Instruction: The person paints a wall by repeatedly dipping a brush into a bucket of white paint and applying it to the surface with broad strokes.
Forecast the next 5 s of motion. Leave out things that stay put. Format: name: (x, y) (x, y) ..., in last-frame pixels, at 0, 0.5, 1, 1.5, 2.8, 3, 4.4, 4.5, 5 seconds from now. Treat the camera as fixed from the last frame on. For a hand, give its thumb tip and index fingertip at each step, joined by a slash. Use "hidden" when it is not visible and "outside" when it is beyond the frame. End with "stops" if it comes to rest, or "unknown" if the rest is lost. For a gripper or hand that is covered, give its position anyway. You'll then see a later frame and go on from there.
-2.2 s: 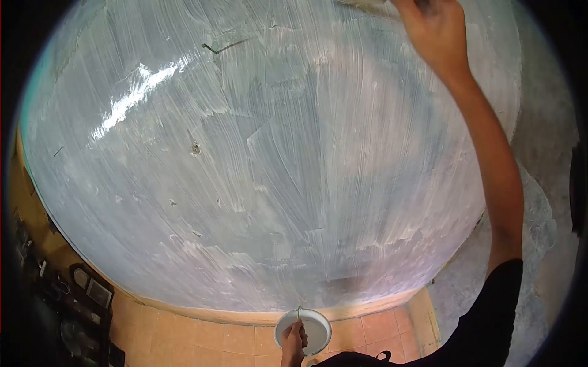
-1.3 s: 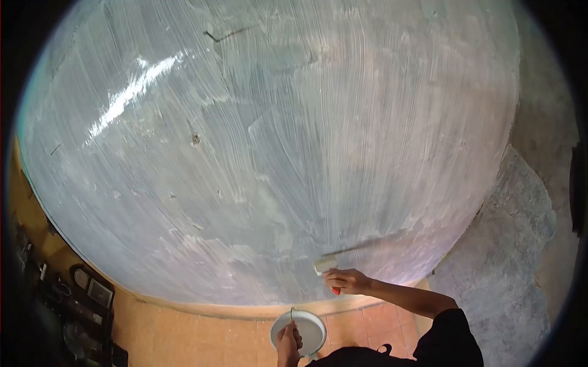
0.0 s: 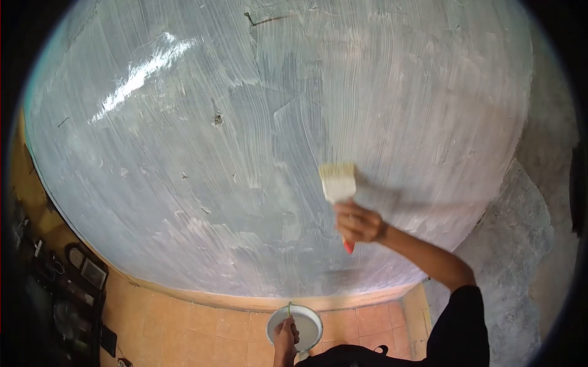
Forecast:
wide paintbrush with red-tipped wooden handle: (342, 200) (334, 264) (382, 159) (359, 227) (348, 295) (337, 293) (334, 301) (335, 299) (336, 311)
small bucket of white paint: (295, 328) (296, 332) (300, 329) (305, 329) (315, 310) (316, 309) (323, 315) stops
left hand: (290, 317)/(293, 325) (289, 321)/(293, 329) (295, 319)/(299, 326) (300, 320)/(303, 328) (314, 305)/(318, 317) (316, 304)/(319, 314) (323, 310)/(326, 318) (322, 310)/(326, 318) (318, 310)/(321, 319)
right hand: (340, 221)/(343, 226) (335, 280)/(334, 278) (384, 169)/(383, 169) (356, 243)/(355, 248) (350, 287)/(351, 285) (338, 288)/(339, 287) (331, 299)/(333, 297) (333, 298)/(335, 297) (339, 312)/(341, 309)

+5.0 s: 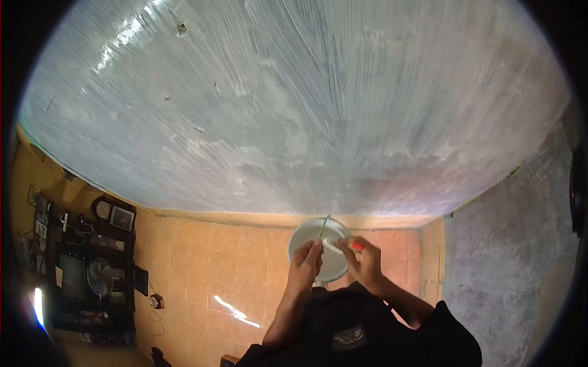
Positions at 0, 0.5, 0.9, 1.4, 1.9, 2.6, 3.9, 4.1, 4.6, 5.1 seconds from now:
wide paintbrush with red-tipped wooden handle: (341, 246) (317, 259) (321, 197) (324, 96) (317, 113) (327, 172) (319, 80) (321, 141) (333, 158) outside
small bucket of white paint: (320, 250) (296, 242) (266, 232) (267, 234) (272, 233) (269, 238) (269, 243) (270, 246) (270, 251) (273, 252)
left hand: (319, 243)/(321, 255) (289, 235)/(293, 244) (263, 223)/(265, 233) (261, 224)/(264, 233) (267, 225)/(270, 234) (262, 229)/(264, 237) (265, 232)/(268, 241) (266, 233)/(268, 242) (265, 238)/(267, 247) unknown
right hand: (343, 247)/(346, 244) (325, 284)/(319, 279) (323, 220)/(322, 217) (333, 111)/(328, 103) (315, 138)/(314, 146) (326, 192)/(323, 190) (316, 106)/(316, 116) (321, 164)/(319, 169) (338, 167)/(334, 167) outside

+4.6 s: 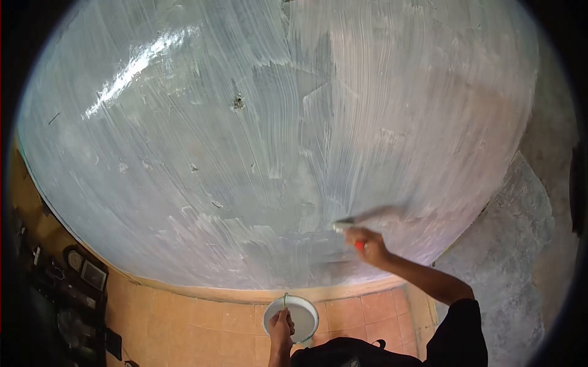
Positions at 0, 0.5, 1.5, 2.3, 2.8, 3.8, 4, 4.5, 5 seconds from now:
wide paintbrush with red-tipped wooden handle: (349, 232) (398, 93) (337, 239) outside (326, 212) (319, 153) (317, 228) (324, 161) (339, 159)
small bucket of white paint: (291, 319) (295, 320) (303, 321) (284, 317) (275, 324) (266, 325) (265, 326) (268, 326) (273, 327)
right hand: (353, 240)/(351, 239) (400, 104)/(401, 98) (344, 251)/(341, 250) outside (324, 234)/(326, 235) (317, 180)/(316, 183) (314, 247)/(316, 249) (331, 168)/(327, 162) (335, 181)/(333, 184)

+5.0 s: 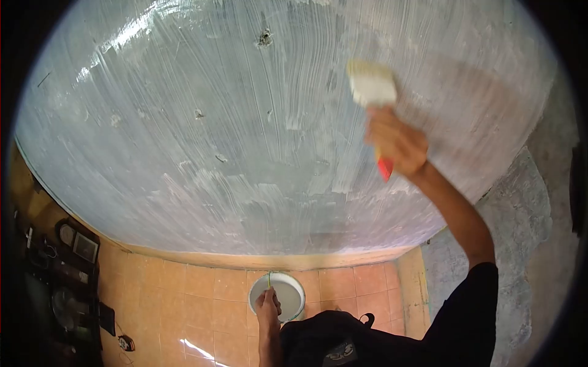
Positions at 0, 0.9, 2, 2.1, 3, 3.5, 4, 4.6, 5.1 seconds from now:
wide paintbrush with red-tipped wooden handle: (379, 110) (373, 191) (346, 233) (348, 244) (359, 267) (336, 266) (330, 260) (325, 250) (311, 250)
small bucket of white paint: (277, 297) (296, 300) (316, 302) (318, 302) (325, 282) (309, 279) (305, 269) (312, 259) (291, 255)
left hand: (270, 288)/(274, 296) (287, 291)/(291, 298) (307, 295)/(312, 303) (309, 295)/(314, 303) (323, 275)/(326, 287) (310, 273)/(311, 283) (306, 263)/(308, 276) (314, 253)/(316, 265) (295, 250)/(296, 262)
right hand: (371, 134)/(371, 136) (375, 199)/(375, 199) (347, 253)/(343, 247) (348, 264)/(345, 256) (364, 255)/(361, 255) (339, 259)/(339, 259) (333, 259)/(335, 257) (322, 250)/(328, 246) (307, 247)/(314, 244)

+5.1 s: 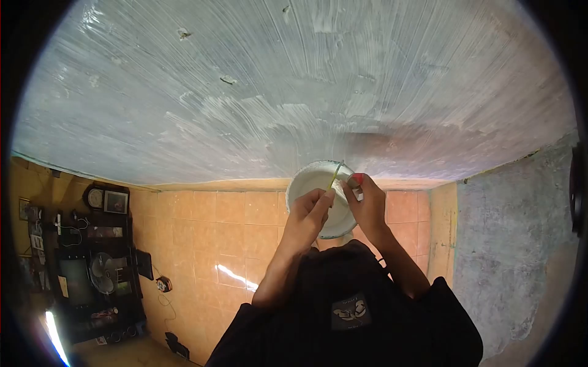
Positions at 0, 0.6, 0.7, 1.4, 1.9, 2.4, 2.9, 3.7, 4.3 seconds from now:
wide paintbrush with red-tipped wooden handle: (349, 187) (337, 188) (337, 188) (336, 189) (344, 195) (418, 90) hidden (364, 123) outside
small bucket of white paint: (325, 199) (308, 201) (308, 201) (317, 199) (305, 204) (291, 204) (289, 210) stops
left hand: (330, 193)/(330, 208) (314, 193)/(316, 207) (312, 192)/(313, 207) (318, 193)/(321, 208) (301, 189)/(302, 202) (286, 187)/(289, 200) (284, 194)/(286, 207) (279, 202)/(280, 216) (282, 200)/(285, 211)
right hand: (343, 184)/(352, 180) (333, 187)/(342, 183) (334, 186)/(344, 183) (336, 192)/(339, 185) (349, 208)/(354, 199) (422, 107)/(444, 102) unknown

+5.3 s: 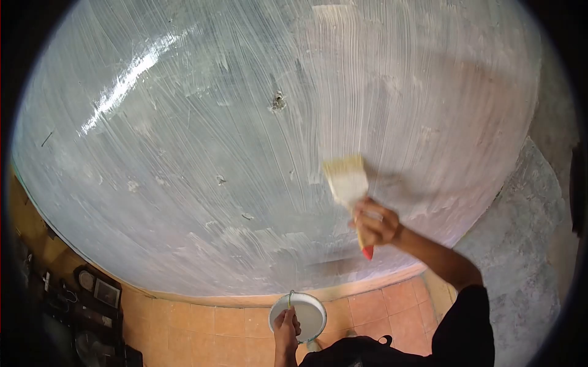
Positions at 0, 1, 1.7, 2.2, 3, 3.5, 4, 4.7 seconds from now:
wide paintbrush with red-tipped wooden handle: (353, 202) (382, 190) (355, 267) (404, 190) (357, 265) (356, 164) (371, 16) (365, 203)
small bucket of white paint: (298, 317) (301, 321) (305, 323) (312, 321) (307, 324) (309, 325) (298, 325) (300, 325)
left hand: (291, 308)/(293, 317) (296, 313)/(296, 322) (298, 316)/(300, 323) (306, 313)/(306, 323) (302, 316)/(303, 324) (303, 315)/(303, 326) (294, 314)/(295, 324) (294, 314)/(296, 324)
right hand: (348, 221)/(361, 224) (375, 214)/(386, 214) (355, 277)/(360, 279) (395, 209)/(412, 210) (355, 276)/(360, 274) (357, 170)/(369, 167) (376, 26)/(386, 16) (360, 222)/(370, 225)

